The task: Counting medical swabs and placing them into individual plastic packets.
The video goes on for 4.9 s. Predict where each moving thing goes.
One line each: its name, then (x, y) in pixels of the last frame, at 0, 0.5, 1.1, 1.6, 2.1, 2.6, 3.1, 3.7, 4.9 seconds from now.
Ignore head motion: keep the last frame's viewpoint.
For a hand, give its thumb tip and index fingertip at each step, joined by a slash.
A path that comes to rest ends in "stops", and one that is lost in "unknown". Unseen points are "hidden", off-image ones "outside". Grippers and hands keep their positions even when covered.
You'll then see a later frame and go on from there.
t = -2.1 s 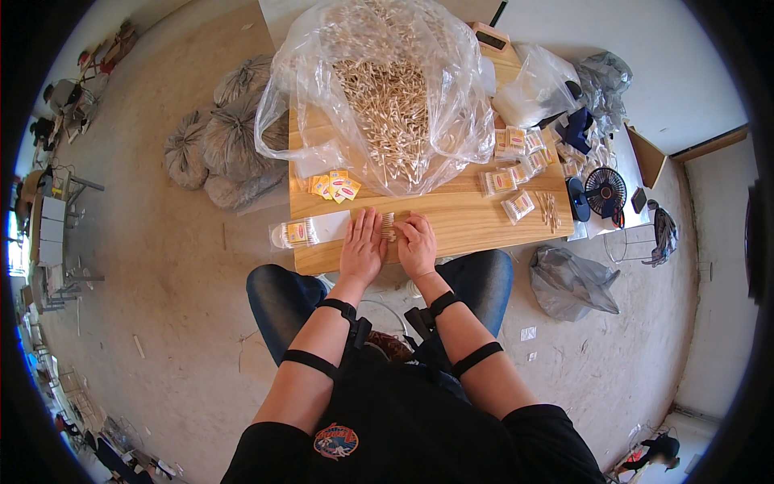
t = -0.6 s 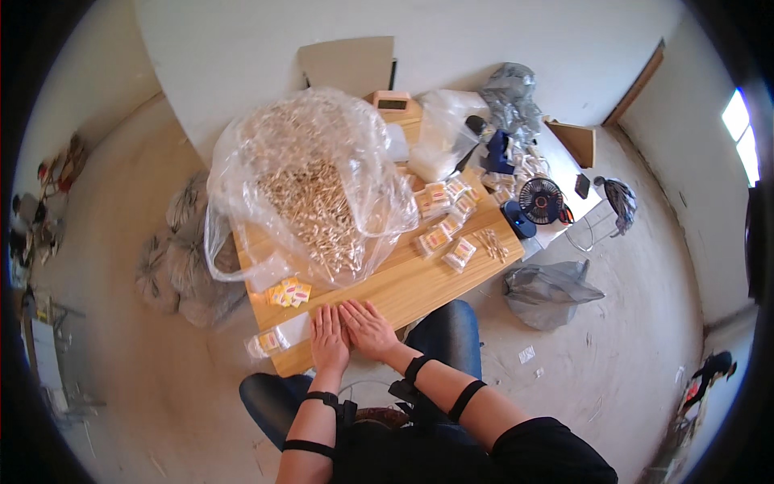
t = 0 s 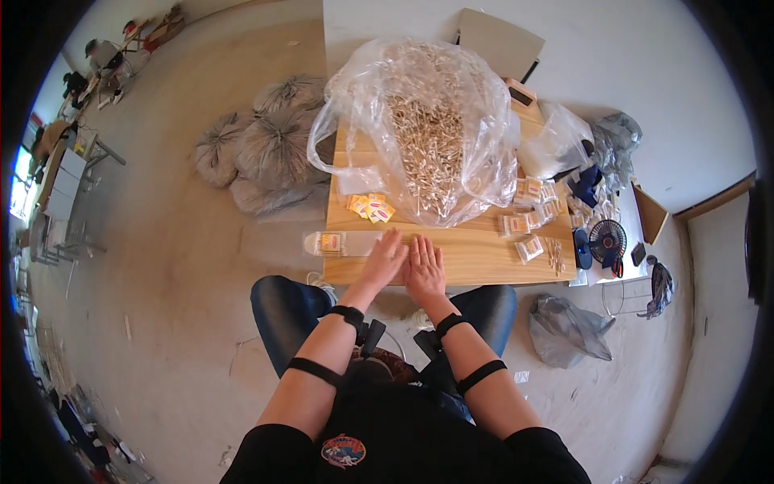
bunch of wooden cotton swabs: hidden (364, 246) (351, 247) (359, 247) (347, 247) hidden hidden hidden hidden
left hand: (401, 249)/(395, 231) (325, 228)/(314, 219) (325, 229)/(320, 222) (318, 228)/(319, 244) (318, 226)/(319, 239) (314, 229)/(314, 238) (339, 233)/(331, 225) (405, 258)/(404, 239) (407, 259)/(410, 234)
right hand: (408, 264)/(414, 239) (384, 259)/(389, 234) (356, 257)/(362, 230) (358, 261)/(370, 226) (339, 265)/(355, 231) (335, 268)/(353, 237) (418, 259)/(431, 241) (434, 219)/(442, 210) (447, 243)/(448, 230)

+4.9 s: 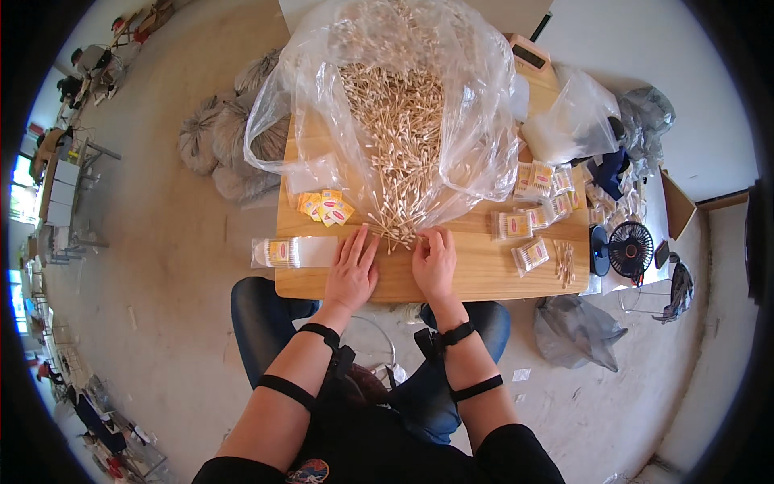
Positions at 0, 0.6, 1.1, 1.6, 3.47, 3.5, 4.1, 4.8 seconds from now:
bunch of wooden cotton swabs: (397, 238) (397, 238) (396, 238) (388, 241) (385, 253) (384, 253) (371, 260) (372, 264)
left hand: (374, 263)/(376, 235) (374, 265)/(370, 235) (379, 263)/(377, 240) (381, 266)/(379, 247) (360, 259)/(359, 248) (361, 260)/(360, 250) (358, 256)/(357, 253) (364, 271)/(356, 242)
right hand: (424, 244)/(423, 228) (423, 237)/(424, 235) (412, 254)/(412, 247) (392, 255)/(392, 251) (411, 269)/(412, 264) (412, 270)/(413, 263) (382, 268)/(380, 261) (403, 265)/(409, 258)

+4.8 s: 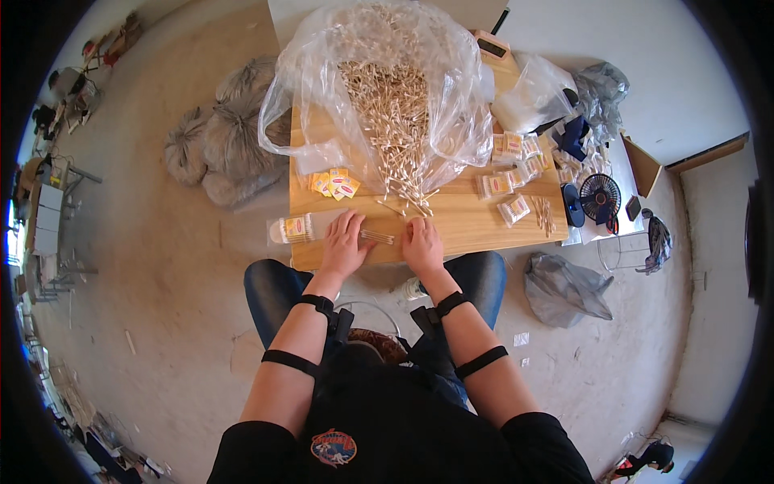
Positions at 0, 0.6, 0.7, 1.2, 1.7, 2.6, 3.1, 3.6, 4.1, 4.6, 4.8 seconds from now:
right hand: (405, 233)/(409, 226) (403, 224)/(402, 220) (392, 229)/(391, 225) (392, 225)/(391, 220) (394, 203)/(395, 196) (393, 208)/(388, 202) (402, 214)/(394, 207) (405, 215)/(401, 210) (394, 221)/(395, 216) stops

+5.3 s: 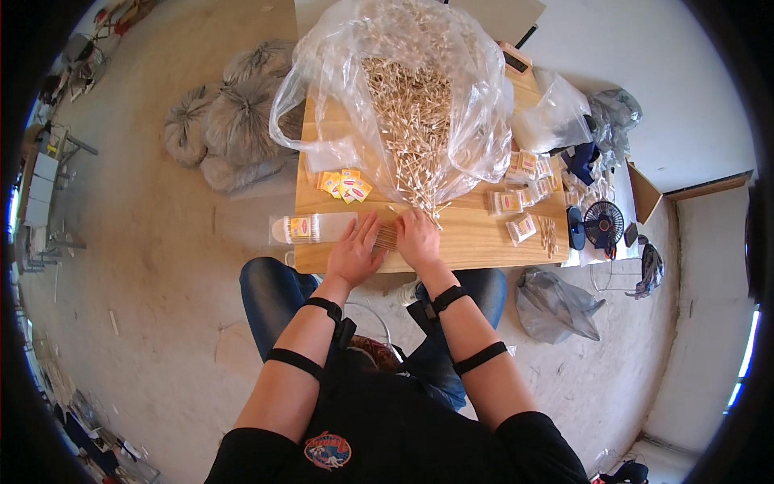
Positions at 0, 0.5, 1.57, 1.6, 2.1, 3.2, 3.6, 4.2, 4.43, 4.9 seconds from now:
right hand: (397, 227)/(399, 223) (434, 210)/(441, 203) (402, 222)/(401, 215) (399, 222)/(398, 216) (441, 200)/(439, 197) (385, 244)/(388, 214) (437, 228)/(441, 225) (399, 224)/(394, 219) (402, 235)/(400, 221) (382, 246)/(386, 220)

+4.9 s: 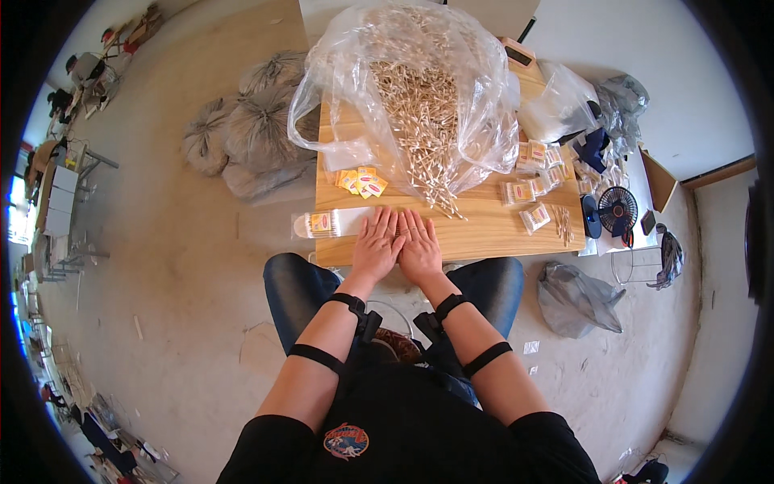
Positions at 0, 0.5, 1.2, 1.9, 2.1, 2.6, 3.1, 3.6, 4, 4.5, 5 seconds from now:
clear plastic swab packet with yellow label: (316, 223) (316, 223) (322, 224) (325, 224) (326, 225) (316, 226) (329, 226) (299, 226) (322, 238) (360, 257) (412, 282)
left hand: (402, 238)/(394, 212) (404, 241)/(394, 214) (309, 210)/(305, 207) (301, 208)/(306, 218) (304, 207)/(308, 221) (284, 213)/(280, 219) (324, 229)/(327, 208) (297, 234)/(292, 205) (400, 244)/(399, 216) (396, 262)/(393, 239) (414, 283)/(418, 247)
right hand: (399, 239)/(402, 214) (403, 240)/(402, 212) (364, 235)/(372, 207) (357, 239)/(370, 206) (341, 241)/(355, 206) (325, 243)/(341, 208) (324, 247)/(337, 213) (310, 247)/(304, 207) (398, 256)/(394, 219) (390, 280)/(392, 250) (411, 285)/(404, 272)

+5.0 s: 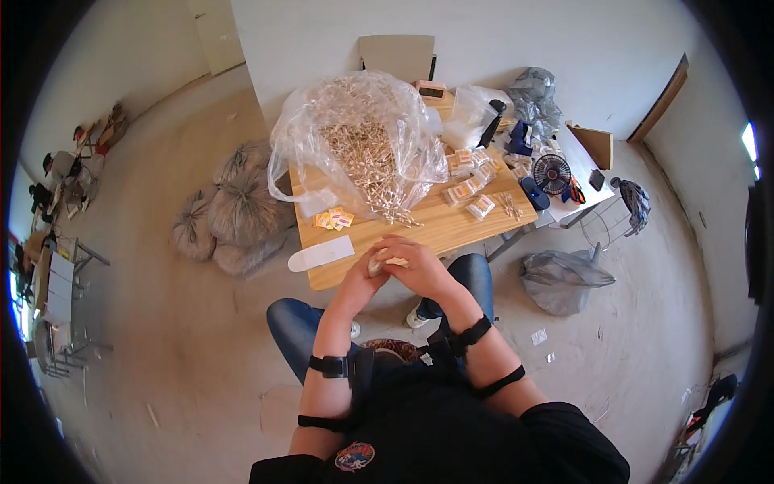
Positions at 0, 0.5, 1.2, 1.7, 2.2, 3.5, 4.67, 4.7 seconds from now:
clear plastic swab packet with yellow label: (383, 261) (378, 280) (377, 278) (374, 274) (380, 274) (376, 264) stops
left hand: (389, 272)/(384, 246) (391, 290)/(393, 276) (374, 259)/(376, 265) (366, 258)/(364, 262) (376, 261)/(371, 265) (370, 259)/(369, 257) stops
right hand: (386, 270)/(377, 259) (388, 271)/(387, 267) (386, 263)/(388, 261) (384, 264)/(386, 262) (381, 266)/(383, 260) (381, 254)/(385, 255) stops

